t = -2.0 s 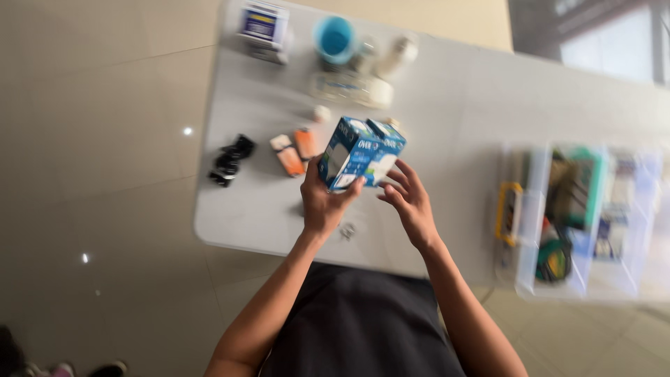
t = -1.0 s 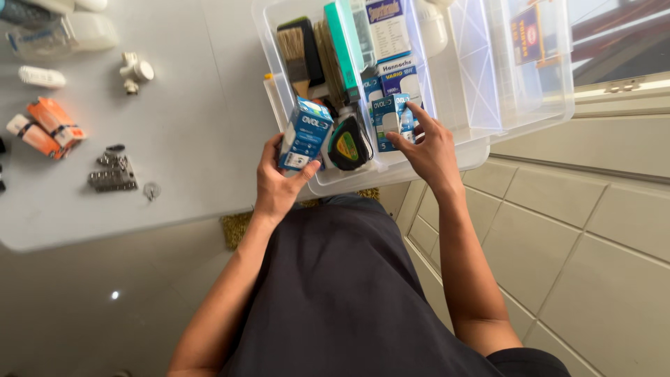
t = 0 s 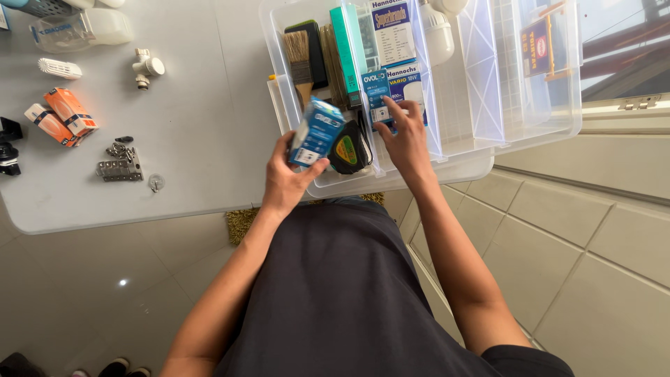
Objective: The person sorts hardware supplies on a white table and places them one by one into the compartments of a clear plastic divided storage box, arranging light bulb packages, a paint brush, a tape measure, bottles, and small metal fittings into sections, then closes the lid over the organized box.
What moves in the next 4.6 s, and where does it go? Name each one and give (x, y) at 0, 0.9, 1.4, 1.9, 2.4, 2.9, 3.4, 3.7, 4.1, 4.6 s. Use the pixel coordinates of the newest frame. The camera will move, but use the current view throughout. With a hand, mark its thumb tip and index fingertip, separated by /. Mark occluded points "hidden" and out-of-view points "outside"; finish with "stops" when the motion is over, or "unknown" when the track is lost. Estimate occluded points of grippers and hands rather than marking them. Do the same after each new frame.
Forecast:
blue Ovoled bulb box: (316, 134) (393, 147) (390, 146) (397, 142) (397, 142) (389, 148) (394, 137) stops
left hand: (325, 162)/(301, 134) (343, 163)/(332, 139) (333, 158)/(326, 144) (332, 157)/(328, 143) (328, 157)/(325, 145) (321, 158)/(319, 148) (241, 152)/(242, 144) (125, 134)/(112, 125) outside outside
right hand: (374, 125)/(386, 96) (396, 168)/(382, 132) (395, 148)/(393, 140) (381, 152)/(380, 139) (381, 153)/(382, 140) (388, 148)/(393, 134) (309, 143)/(307, 128) (206, 152)/(200, 136) (160, 158)/(161, 145) (134, 140)/(133, 120)

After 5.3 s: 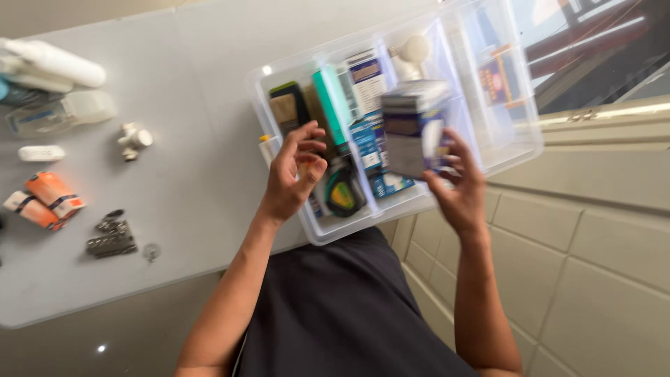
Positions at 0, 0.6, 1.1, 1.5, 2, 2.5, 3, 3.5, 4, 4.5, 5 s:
purple and white Hannochs bulb box: (415, 128) (432, 142) (436, 140) stops
small orange and white box: (33, 212) (33, 212) (33, 212) (33, 212) (30, 221) (26, 231) (147, 200) (360, 155) (405, 152) (407, 171) (410, 172)
small orange and white box: (54, 195) (54, 195) (54, 195) (54, 195) (54, 195) (48, 221) (154, 196) (374, 175) (426, 170) (468, 156) (446, 136)
left hand: (323, 165)/(314, 126) (334, 172)/(318, 147) (250, 195)/(233, 176) (74, 194)/(14, 188) (51, 204)/outside (65, 230)/(5, 223) (161, 223)/(111, 181) (373, 208)/(350, 150) (401, 181)/(415, 150) (401, 178)/(408, 158) (408, 181)/(406, 164)
right hand: (417, 179)/(437, 135) (437, 148)/(441, 122) (378, 136)/(378, 110) (183, 208)/(165, 184) (109, 229)/(99, 208) (100, 232)/(97, 209) (138, 205)/(152, 173) (366, 182)/(378, 141) (432, 182)/(427, 157) (475, 170)/(474, 143) (448, 155)/(454, 135)

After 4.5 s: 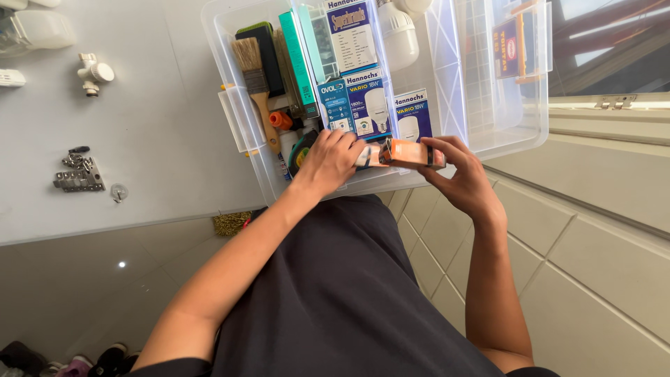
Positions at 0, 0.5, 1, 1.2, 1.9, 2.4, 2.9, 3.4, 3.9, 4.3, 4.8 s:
small orange and white box: (412, 154) (389, 127) (380, 112) (369, 113) (445, 110) (443, 108) (460, 103) stops
clear plastic bottle with blue lettering: (35, 31) (35, 31) (35, 31) (35, 31) (35, 31) (35, 31) (35, 31) (35, 31) (48, 59) (33, 68) (164, 139)
left hand: (351, 166)/(361, 145) (356, 170)/(357, 151) (343, 162)/(343, 141) (342, 161)/(342, 140) (342, 161)/(342, 140) (325, 171)/(324, 155) (163, 170)/(155, 158) (60, 190)/(48, 184) (58, 193)/(50, 188) (39, 181)/(31, 174) (132, 167)/(119, 152)
right hand: (420, 170)/(423, 140) (392, 149)/(404, 126) (370, 134)/(393, 117) (359, 138)/(382, 108) (442, 135)/(461, 111) (420, 135)/(429, 134) (177, 151)/(172, 127) (57, 95)/(13, 51) (58, 85)/(19, 45) (40, 113)/(4, 72) (176, 204)/(179, 154)

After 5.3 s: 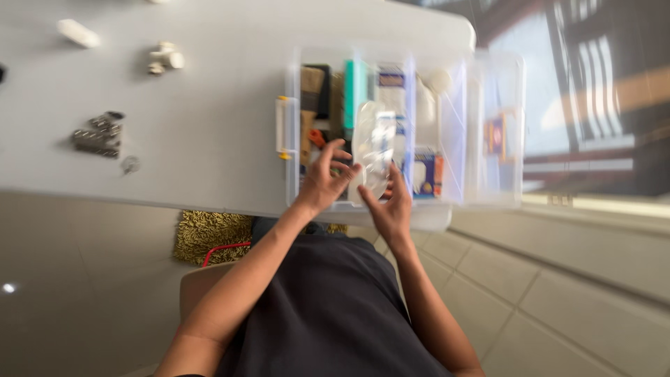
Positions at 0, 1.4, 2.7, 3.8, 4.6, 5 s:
clear plastic bottle with blue lettering: (373, 150) (483, 112) hidden hidden (447, 110) (447, 110)
white plastic tap valve: (164, 58) (164, 58) (203, 74) (444, 125) (443, 91) (437, 109)
clear plastic divided storage box: (403, 128) (421, 126) (373, 121) stops
left hand: (360, 169)/(342, 141) (359, 203)/(337, 195) (151, 142)/(143, 139) (374, 126)/(368, 115) (380, 150)/(376, 142) (347, 154)/(342, 146)
right hand: (360, 189)/(386, 162) (474, 127)/(478, 116) (188, 81)/(181, 49) (451, 136)/(462, 130) (456, 97)/(464, 95) (459, 105)/(460, 101)

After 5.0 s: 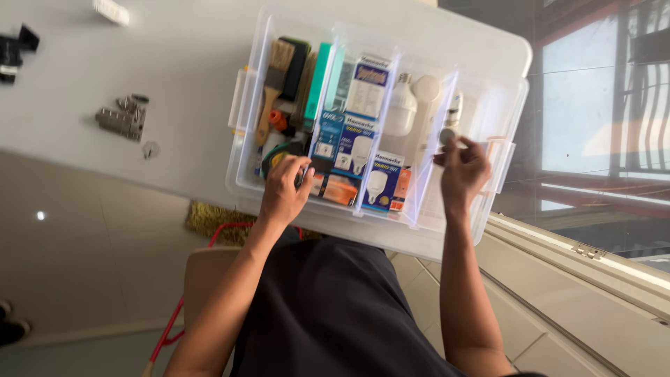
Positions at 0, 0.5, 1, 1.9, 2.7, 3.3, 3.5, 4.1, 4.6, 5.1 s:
white plastic tap valve: (448, 139) hidden hidden hidden (408, 157) stops
steel hinges: (120, 123) (120, 123) (121, 118) (97, 100) (433, 216) (432, 209) (432, 217) (431, 218) hidden hidden
left hand: (313, 170)/(310, 161) (157, 149)/(140, 142) (132, 133)/(111, 99) (89, 111)/(96, 101) (410, 212)/(410, 215) (413, 214)/(417, 213) (415, 217)/(417, 219) (426, 206)/(426, 210) (344, 184)/(352, 177) (136, 124)/(118, 115)
right hand: (451, 142)/(456, 138) (353, 119)/(362, 104) (135, 121)/(132, 108) (101, 113)/(99, 102) (432, 225)/(434, 213) (443, 216)/(441, 217) (440, 215)/(439, 216) (431, 215)/(437, 212) (419, 192)/(424, 181) (170, 130)/(168, 118)

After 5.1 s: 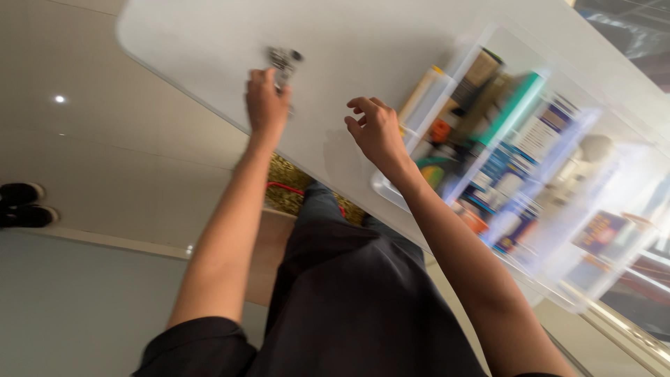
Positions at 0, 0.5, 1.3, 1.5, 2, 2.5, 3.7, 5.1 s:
metal latch fittings: (281, 65) (289, 73) (659, 330) (618, 295) (590, 282) (588, 282) hidden hidden
small round metal hook: (297, 126) (297, 126) (297, 126) (297, 126) (297, 126) (297, 126) (435, 168) hidden
left hand: (286, 88)/(273, 73) (294, 92)/(287, 83) (633, 366)/(669, 338) (614, 331)/(630, 311) (501, 262)/(502, 248) (434, 227)/(432, 213) (370, 141)/(367, 124) (279, 62)/(268, 46)
right hand: (348, 119)/(350, 105) (318, 93)/(318, 87) (633, 324)/(628, 312) (602, 294)/(601, 292) (581, 285)/(590, 283) (575, 279)/(589, 279) (422, 163)/(439, 153) (452, 150)/(456, 147)

